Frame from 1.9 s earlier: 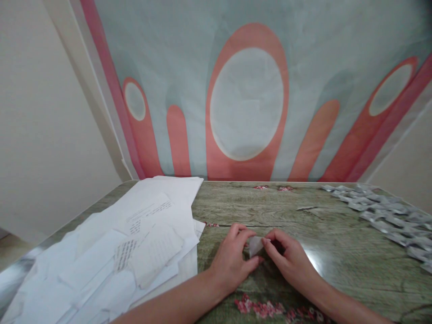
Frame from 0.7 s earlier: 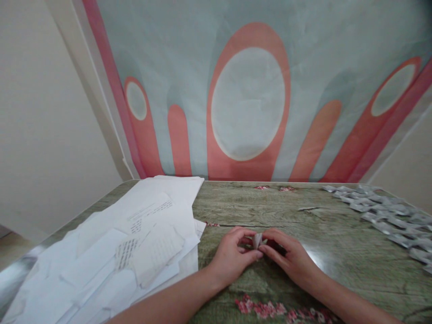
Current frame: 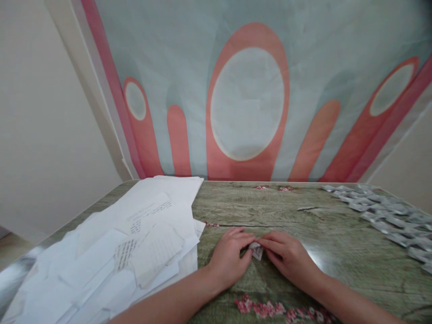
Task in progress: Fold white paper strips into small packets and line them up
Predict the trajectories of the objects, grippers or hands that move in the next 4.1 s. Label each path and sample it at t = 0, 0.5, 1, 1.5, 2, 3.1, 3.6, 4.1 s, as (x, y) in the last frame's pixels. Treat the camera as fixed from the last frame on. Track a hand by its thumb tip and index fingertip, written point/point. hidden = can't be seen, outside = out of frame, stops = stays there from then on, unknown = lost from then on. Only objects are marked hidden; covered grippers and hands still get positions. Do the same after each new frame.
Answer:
left hand: (251, 251)/(260, 241) (257, 259)/(258, 241) (261, 264)/(258, 243) (260, 266)/(257, 248) (260, 266)/(256, 249) (252, 254)/(249, 255) (255, 257)/(250, 254) (253, 253)/(252, 251)
right hand: (267, 247)/(254, 243) (268, 253)/(256, 250) (266, 256)/(257, 251) (265, 252)/(252, 243) (266, 250)/(251, 243) (264, 256)/(264, 258) (265, 253)/(263, 255) (266, 249)/(262, 252)

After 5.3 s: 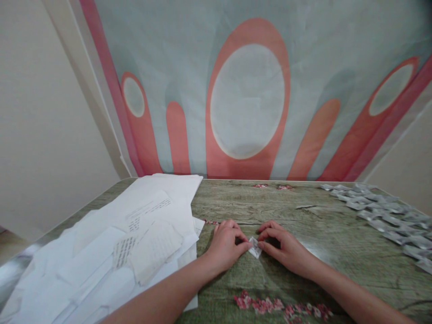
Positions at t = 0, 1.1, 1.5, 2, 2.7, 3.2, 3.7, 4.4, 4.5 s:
left hand: (252, 245)/(249, 245) (250, 243)/(245, 245) (250, 245)/(245, 243) (249, 245)/(245, 241) (256, 256)/(256, 255) (257, 261)/(257, 257) stops
right hand: (261, 243)/(260, 246) (260, 246)/(264, 250) (260, 245)/(263, 246) (262, 249)/(253, 248) (266, 255)/(255, 251) (271, 253)/(254, 252) (273, 255)/(253, 250) (271, 259)/(256, 252) (270, 260)/(258, 254)

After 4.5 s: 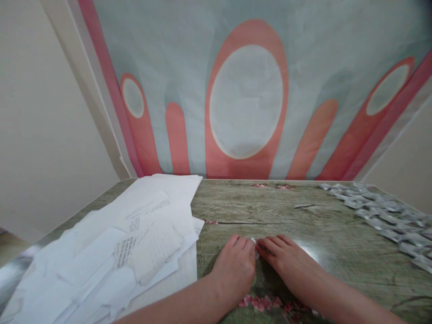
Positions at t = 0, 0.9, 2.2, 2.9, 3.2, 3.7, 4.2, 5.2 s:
left hand: (254, 260)/(255, 255) (249, 260)/(247, 258) (251, 257)/(247, 259) (250, 256)/(247, 257) (248, 256)/(247, 258) (247, 257)/(247, 255) (250, 251)/(250, 241) (256, 239)/(252, 242)
right hand: (269, 259)/(258, 253) (273, 259)/(259, 251) (264, 250)/(251, 245) (270, 249)/(249, 245) (273, 245)/(258, 239) (260, 246)/(262, 246) (259, 246)/(260, 248) (256, 252)/(258, 251)

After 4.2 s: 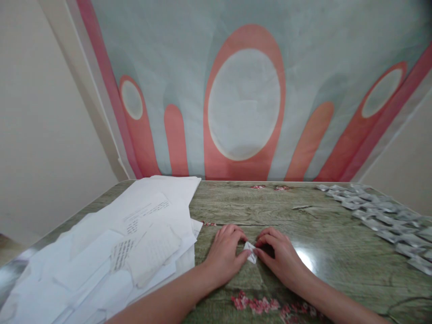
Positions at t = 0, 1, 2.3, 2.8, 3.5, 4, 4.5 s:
small folded white paper piece: (250, 252) (256, 246) (258, 243) (253, 246) stops
left hand: (248, 253)/(248, 243) (254, 241)/(250, 244) (251, 241)/(250, 242) (248, 252)/(250, 251) (249, 247)/(248, 249) (252, 245)/(247, 247) (249, 243)/(246, 246)

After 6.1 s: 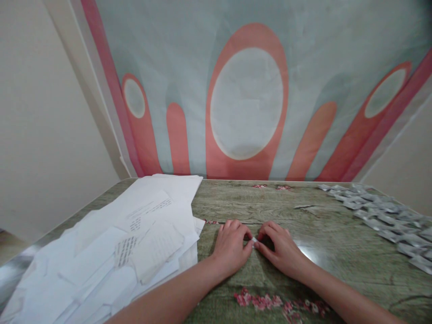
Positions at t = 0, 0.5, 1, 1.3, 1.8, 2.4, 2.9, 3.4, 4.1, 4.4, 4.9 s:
right hand: (257, 243)/(260, 243) (256, 243)/(260, 240) (264, 244)/(270, 240) (266, 240)/(262, 237) (264, 249)/(250, 244) (263, 249)/(251, 244) (266, 246)/(249, 242) (259, 253)/(251, 243) (261, 246)/(254, 244) (261, 246)/(253, 245) (262, 240)/(256, 246)

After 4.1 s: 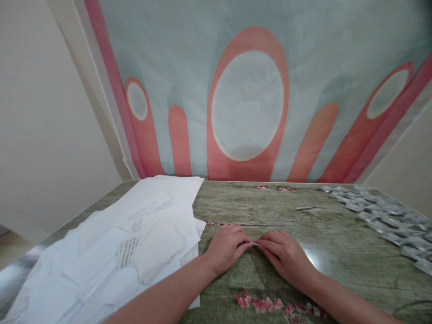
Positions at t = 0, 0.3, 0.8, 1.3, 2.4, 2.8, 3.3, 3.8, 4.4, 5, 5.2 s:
small folded white paper piece: (254, 244) (253, 244) (255, 241) (255, 242) (261, 237) (261, 238) (259, 241) (257, 243) (256, 245) stops
left hand: (253, 246)/(252, 246) (253, 247)/(250, 248) (251, 242)/(250, 244) (250, 244)/(248, 246) (255, 246)/(258, 245) (257, 248)/(260, 244) (260, 252)/(262, 240) (252, 248)/(259, 241) (251, 246)/(260, 243) (252, 248)/(257, 248) (252, 248)/(255, 250)
right hand: (262, 248)/(255, 246) (262, 248)/(254, 247) (263, 242)/(257, 247) (262, 243)/(258, 246) (260, 246)/(256, 251) (262, 246)/(261, 253) (261, 248)/(259, 252) (262, 249)/(258, 248) (265, 247)/(257, 245) (264, 247)/(255, 247) (262, 250)/(256, 249)

